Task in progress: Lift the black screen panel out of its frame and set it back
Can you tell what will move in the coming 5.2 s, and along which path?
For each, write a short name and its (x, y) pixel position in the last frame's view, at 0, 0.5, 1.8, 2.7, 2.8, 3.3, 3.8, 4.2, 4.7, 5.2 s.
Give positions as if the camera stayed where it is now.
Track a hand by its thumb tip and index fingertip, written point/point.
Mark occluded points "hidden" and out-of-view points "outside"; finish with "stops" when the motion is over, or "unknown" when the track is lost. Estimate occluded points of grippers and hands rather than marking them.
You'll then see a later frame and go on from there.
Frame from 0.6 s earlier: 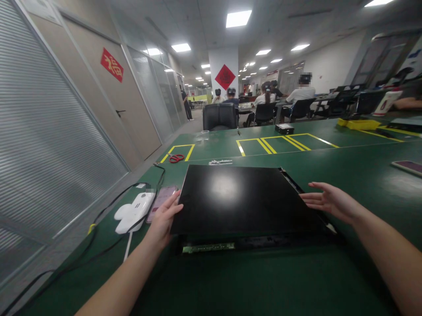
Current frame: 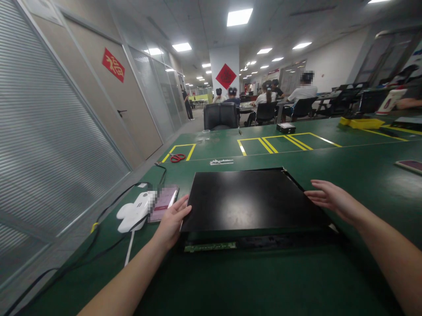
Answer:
left hand: (194, 208)/(191, 196) (196, 210)/(192, 198) (199, 216)/(197, 205) (196, 218)/(197, 205) (196, 218)/(197, 205) (197, 218)/(197, 201) (198, 217)/(197, 201) stops
right hand: (309, 184)/(308, 181) (301, 189)/(301, 186) (303, 191)/(301, 194) stops

